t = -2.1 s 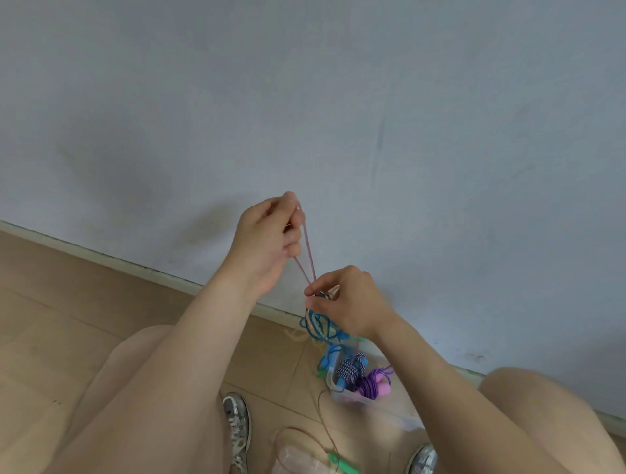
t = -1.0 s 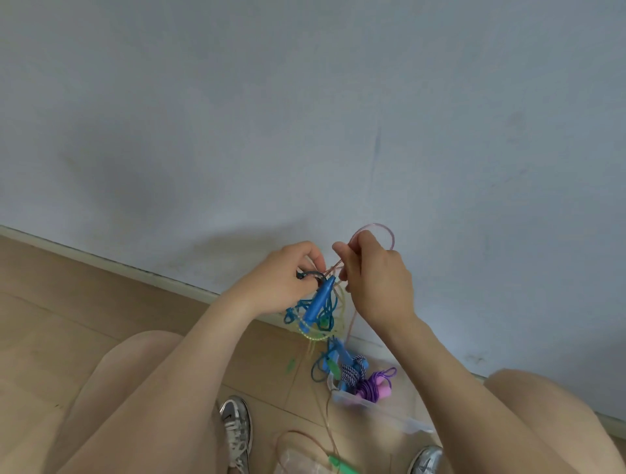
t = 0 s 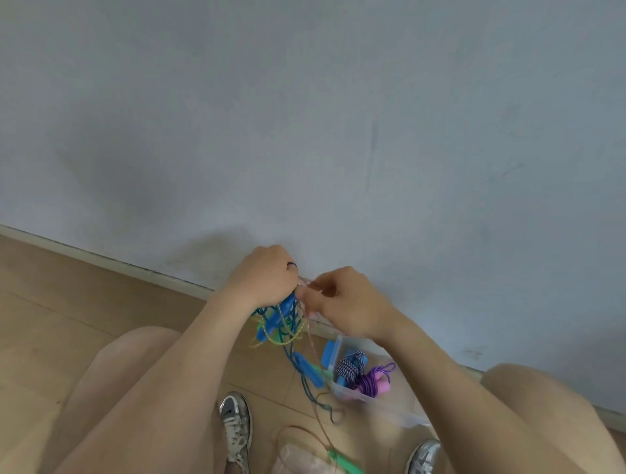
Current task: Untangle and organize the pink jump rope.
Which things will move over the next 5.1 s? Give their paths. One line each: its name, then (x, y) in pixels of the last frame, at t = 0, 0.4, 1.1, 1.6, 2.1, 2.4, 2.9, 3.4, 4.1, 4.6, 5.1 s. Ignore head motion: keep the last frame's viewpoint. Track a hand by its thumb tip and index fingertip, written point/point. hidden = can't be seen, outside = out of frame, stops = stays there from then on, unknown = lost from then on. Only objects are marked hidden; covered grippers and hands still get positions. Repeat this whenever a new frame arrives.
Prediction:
pink jump rope with green handles: (309, 303) (325, 250) (346, 257) (357, 242) (377, 247) (384, 282) (375, 277) (336, 281) (388, 230) (353, 265) (388, 242)
blue jump rope with blue handles: (282, 323) (290, 309) (317, 311) (269, 326) (268, 343) (266, 360) (291, 409) (293, 352) (295, 382) (295, 402) (295, 402)
yellow jump rope with green handles: (279, 334) (287, 322) (311, 324) (273, 338) (267, 335) (264, 340) (275, 360) (298, 337) (298, 352) (297, 365) (297, 365)
left hand: (281, 270)/(272, 282) (281, 269)/(299, 272) (322, 269)/(318, 283) (270, 286)/(268, 283) (297, 309)/(261, 300) (272, 326)/(254, 312) (287, 333)/(287, 342) (319, 236)/(320, 245) (309, 320)/(312, 335) (337, 242)/(337, 260) (287, 294)/(291, 295)
right hand: (300, 290)/(305, 303) (348, 235)/(336, 243) (373, 224)/(359, 236) (419, 212)/(404, 213) (430, 217)/(415, 216) (439, 210)/(419, 234) (431, 221)/(430, 218) (316, 313)/(330, 280) (420, 196)/(394, 199) (371, 243)/(353, 222) (452, 205)/(436, 206)

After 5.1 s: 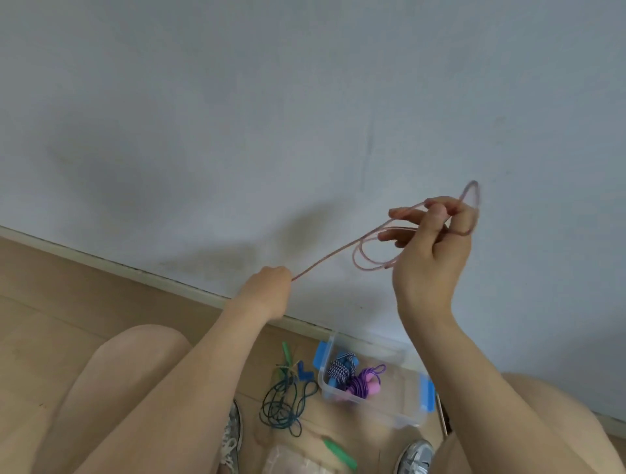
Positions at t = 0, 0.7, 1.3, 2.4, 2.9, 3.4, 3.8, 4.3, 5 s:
pink jump rope with green handles: (381, 244) (331, 261) (372, 238) (338, 253) (336, 259) (327, 290) (333, 284) (329, 286) (300, 315)
blue jump rope with blue handles: (287, 401) (287, 401) (287, 401) (284, 335) (270, 384) stops
yellow jump rope with green handles: (285, 362) (285, 362) (285, 362) (285, 335) (301, 368) stops
left hand: (281, 295)/(285, 295) (310, 238)/(328, 232) (301, 308)/(302, 322) (307, 273)/(298, 269) (313, 265)/(311, 275) (313, 271)/(314, 266) (344, 309)/(332, 284) (304, 254)/(313, 264) (336, 277)/(336, 293)
right hand: (444, 208)/(429, 209) (328, 254)/(320, 278) (405, 210)/(386, 205) (363, 228)/(348, 235) (365, 224)/(345, 232) (370, 246)/(356, 251) (373, 255)/(365, 257) (406, 263)/(389, 261) (343, 256)/(327, 280)

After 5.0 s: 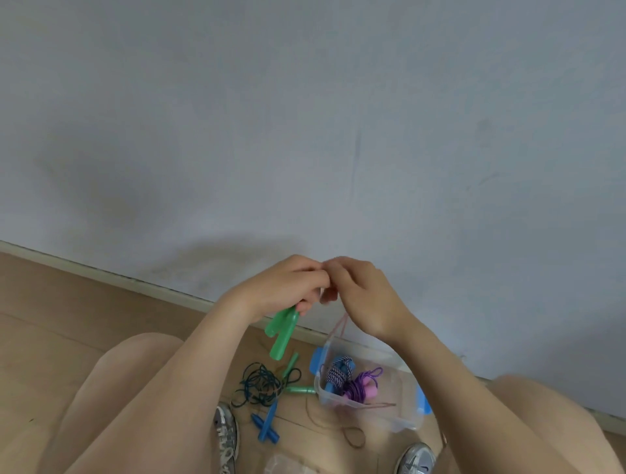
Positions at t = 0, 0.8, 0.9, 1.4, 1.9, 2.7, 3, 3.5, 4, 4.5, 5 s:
pink jump rope with green handles: (291, 323) (322, 296) (319, 289) (319, 288) (314, 259) (336, 280) (310, 268) (340, 277) (315, 285) (336, 255) (318, 293)
left hand: (327, 283)/(327, 299) (340, 288)/(342, 300) (337, 277)/(343, 292) (339, 271)/(330, 300) (317, 254)/(323, 269) (335, 291)/(342, 287) (292, 272)/(292, 272) (332, 285)/(332, 287) (302, 284)/(309, 288) (334, 270)/(331, 275) (303, 296)/(305, 292)
right hand: (333, 262)/(318, 286) (389, 242)/(368, 241) (383, 245)/(364, 243) (357, 241)/(363, 263) (356, 269)/(345, 276) (351, 274)/(336, 279) (319, 299)/(312, 320) (360, 257)/(359, 281) (324, 287)/(331, 312) (343, 270)/(347, 303) (338, 275)/(336, 287)

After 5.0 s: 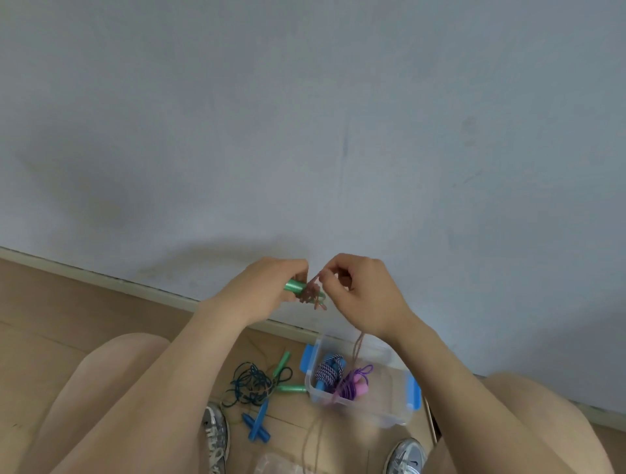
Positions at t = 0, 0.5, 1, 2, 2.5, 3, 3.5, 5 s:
pink jump rope with green handles: (306, 290) (326, 249) (318, 292) (326, 291) (311, 249) (328, 292) (323, 255) (325, 263)
left hand: (292, 294)/(293, 290) (314, 254)/(312, 258) (310, 286)/(316, 285) (311, 280)/(322, 279) (297, 248)/(296, 247) (312, 280)/(324, 285) (298, 234)/(306, 239) (316, 277)/(311, 264)
right hand: (326, 272)/(323, 285) (333, 266)/(324, 284) (333, 271)/(333, 267) (336, 259)/(341, 263) (312, 282)/(308, 305) (339, 254)/(336, 262) (322, 273)/(314, 292) (345, 250)/(336, 269)

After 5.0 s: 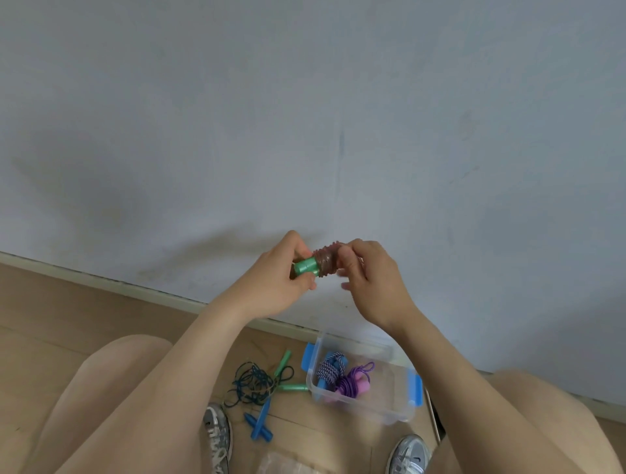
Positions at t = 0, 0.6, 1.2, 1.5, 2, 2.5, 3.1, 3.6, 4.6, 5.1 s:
pink jump rope with green handles: (323, 261) (314, 269) (322, 265) (321, 262) (321, 258) (314, 255) (324, 263) (323, 265) (324, 288) (330, 305)
left hand: (314, 276)/(309, 262) (333, 281)/(330, 266) (338, 280)/(340, 255) (334, 278)/(345, 252) (319, 239)/(334, 237) (306, 228)/(323, 231) (320, 239)/(334, 239) (321, 241)/(334, 238) (334, 265)/(352, 274) (355, 289)/(341, 310)
right hand: (343, 248)/(335, 267) (317, 266)/(320, 269) (354, 236)/(338, 250) (359, 243)/(354, 238) (347, 238)/(341, 227) (334, 247)/(339, 245) (335, 245)/(341, 254) (340, 250)/(338, 258) (357, 242)/(350, 239) (365, 229)/(356, 232)

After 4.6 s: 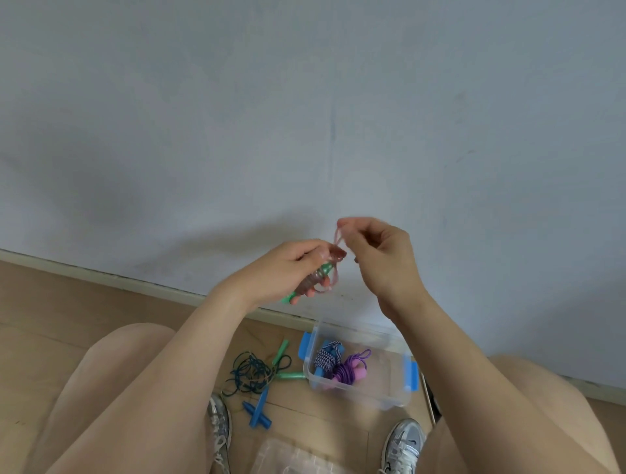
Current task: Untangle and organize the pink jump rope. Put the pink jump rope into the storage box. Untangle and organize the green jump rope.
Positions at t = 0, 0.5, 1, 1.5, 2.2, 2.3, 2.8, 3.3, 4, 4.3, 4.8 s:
pink jump rope with green handles: (317, 277) (324, 294) (332, 279) (335, 283) (381, 374) (378, 378) (384, 381) stops
blue jump rope with blue handles: (252, 381) (252, 381) (252, 381) (252, 381) (252, 381) (252, 381) (252, 381) (228, 324) (164, 269) (207, 273) (248, 257)
yellow jump rope with green handles: (282, 363) (282, 363) (282, 363) (282, 363) (282, 363) (282, 363) (282, 363) (282, 363) (260, 325) (268, 267) (302, 257)
left hand: (326, 252)/(344, 262) (347, 277)/(334, 298) (354, 281)/(347, 284) (357, 288)/(351, 261) (325, 326)/(338, 324) (314, 330)/(327, 330) (247, 345)/(255, 344) (217, 360)/(217, 368) (251, 307)/(252, 293) (249, 247)/(250, 255) (254, 250)/(284, 245)
right hand: (349, 229)/(341, 227) (356, 215)/(348, 218) (360, 220)/(350, 215) (347, 284)/(338, 256) (372, 350)/(367, 347) (374, 355)/(372, 348) (294, 370)/(286, 371) (269, 392)/(269, 394) (257, 301)/(248, 289) (275, 255)/(261, 232) (337, 230)/(320, 204)

